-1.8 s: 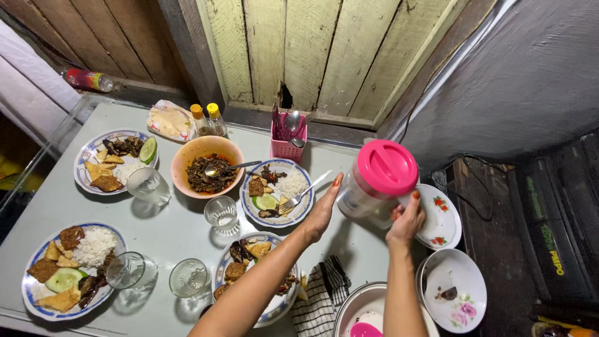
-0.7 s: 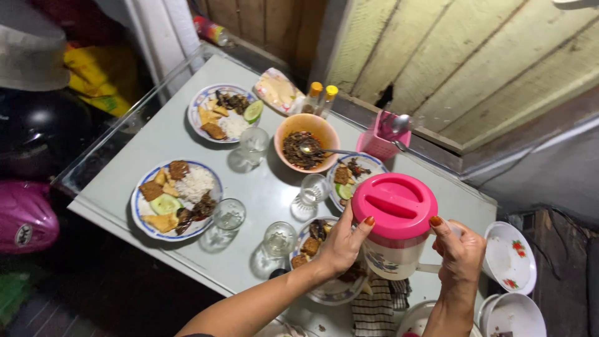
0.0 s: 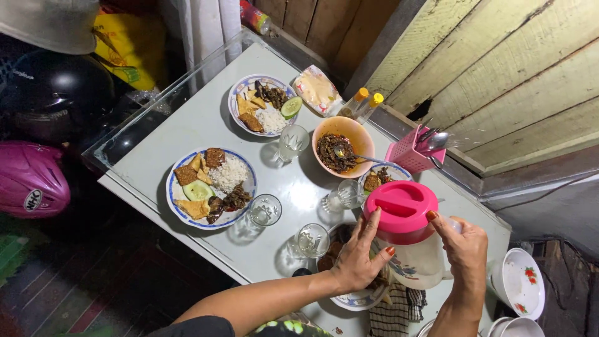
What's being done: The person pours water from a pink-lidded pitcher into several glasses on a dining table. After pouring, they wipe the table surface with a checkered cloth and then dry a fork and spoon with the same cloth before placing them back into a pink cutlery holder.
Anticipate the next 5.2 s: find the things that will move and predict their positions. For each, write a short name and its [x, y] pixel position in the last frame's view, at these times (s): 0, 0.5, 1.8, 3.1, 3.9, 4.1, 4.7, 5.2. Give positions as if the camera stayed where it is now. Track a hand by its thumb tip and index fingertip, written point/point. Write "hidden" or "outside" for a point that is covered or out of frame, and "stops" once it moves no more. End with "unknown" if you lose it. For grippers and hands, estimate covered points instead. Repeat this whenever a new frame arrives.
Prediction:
left hand: [390, 250]/[378, 209] [392, 251]/[381, 211] [372, 228]/[367, 209] [367, 229]/[362, 210] stops
right hand: [430, 213]/[444, 237] [436, 216]/[446, 242] [435, 216]/[440, 238] [441, 211]/[449, 242] [445, 214]/[447, 240] stops

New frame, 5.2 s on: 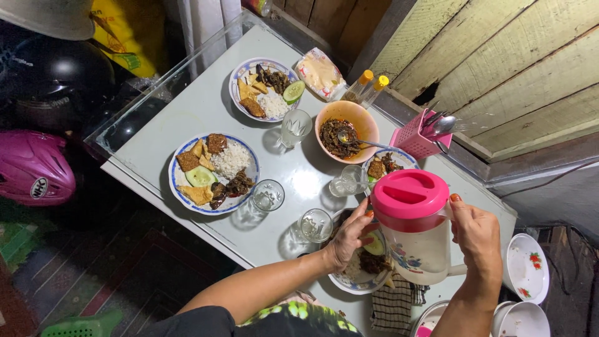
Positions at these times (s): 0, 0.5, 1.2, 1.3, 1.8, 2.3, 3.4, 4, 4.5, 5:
left hand: [370, 214]/[368, 197] [370, 215]/[367, 197] [369, 216]/[368, 198] [369, 215]/[366, 200] [368, 215]/[366, 199] [368, 214]/[367, 198] [367, 212]/[365, 197] [366, 212]/[365, 197] [367, 213]/[364, 198] [380, 213]/[387, 190]
right hand: [454, 198]/[454, 227] [453, 200]/[455, 229] [455, 196]/[458, 227] [454, 196]/[460, 227] [449, 196]/[456, 229] [447, 195]/[455, 226] [445, 194]/[453, 226] [446, 195]/[453, 226] [446, 196]/[453, 227] [479, 216]/[472, 245]

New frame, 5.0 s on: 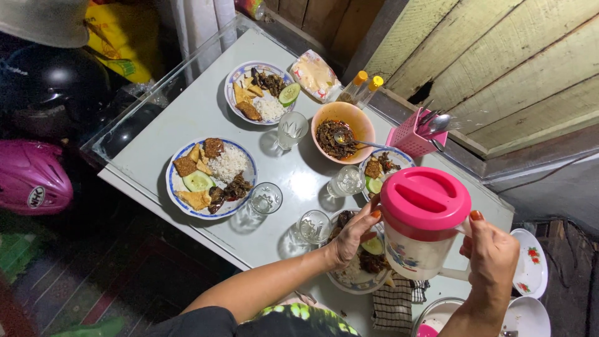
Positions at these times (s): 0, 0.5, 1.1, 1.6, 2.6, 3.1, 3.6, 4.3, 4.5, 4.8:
clear plastic pitcher with pink lid: [421, 223] [423, 245] [415, 296] [393, 314] [342, 296] [330, 294] [326, 292] [332, 293] stops
left hand: [377, 213]/[384, 189] [389, 235]/[400, 201] [383, 285]/[390, 244] [356, 304]/[364, 263] [312, 253]/[335, 237] [303, 246]/[328, 237] [300, 243]/[325, 238] [304, 243]/[329, 238] stops
right hand: [476, 213]/[469, 242] [476, 276]/[473, 302] [458, 314]/[457, 316] [435, 314]/[436, 336] [381, 302]/[381, 335] [370, 296]/[365, 321] [365, 292]/[365, 310] [369, 287]/[365, 312] [370, 286]/[369, 309] [372, 285]/[372, 305]

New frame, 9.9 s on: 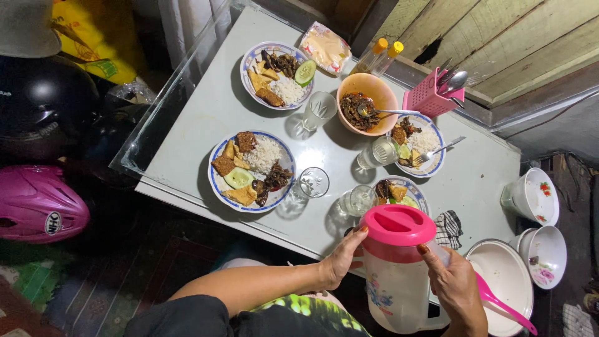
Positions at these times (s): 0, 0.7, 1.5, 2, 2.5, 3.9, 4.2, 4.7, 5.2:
clear plastic pitcher with pink lid: [398, 267] [400, 266] [401, 268] [414, 268] [382, 255] [364, 244] [366, 244] stops
left hand: [364, 228]/[377, 225] [365, 227]/[377, 224] [368, 230]/[382, 221] [379, 243]/[385, 218] [340, 231]/[346, 206] [322, 213]/[335, 199] [322, 212]/[337, 198] stops
right hand: [421, 243]/[422, 260] [424, 242]/[424, 262] [427, 249]/[428, 265] [453, 276]/[448, 275] [419, 247]/[424, 274] [384, 214]/[406, 253] [386, 214]/[404, 243] [387, 214]/[405, 236] [388, 214]/[408, 217]

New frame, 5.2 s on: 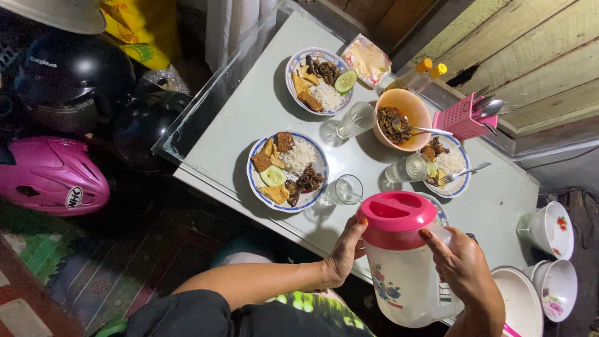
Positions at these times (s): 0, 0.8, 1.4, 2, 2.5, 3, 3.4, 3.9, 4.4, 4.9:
clear plastic pitcher with pink lid: [401, 256] [398, 258] [401, 258] [428, 256] [495, 240] [481, 201] [448, 160] [430, 150] [426, 149] [424, 152]
left hand: [362, 221]/[372, 211] [360, 221]/[371, 212] [362, 223]/[372, 212] [393, 238]/[401, 206] [469, 230]/[468, 189] [449, 179]/[456, 153] [413, 139]/[416, 119] [393, 122]/[398, 118] [389, 120]/[397, 118] [388, 122]/[397, 126]
right hand: [423, 230]/[439, 234] [419, 230]/[445, 259] [423, 230]/[436, 236] [466, 256]/[470, 261] [560, 266]/[546, 266] [536, 186]/[548, 213] [487, 139]/[498, 148] [459, 122]/[478, 143] [451, 119]/[470, 142] [447, 121]/[469, 142]

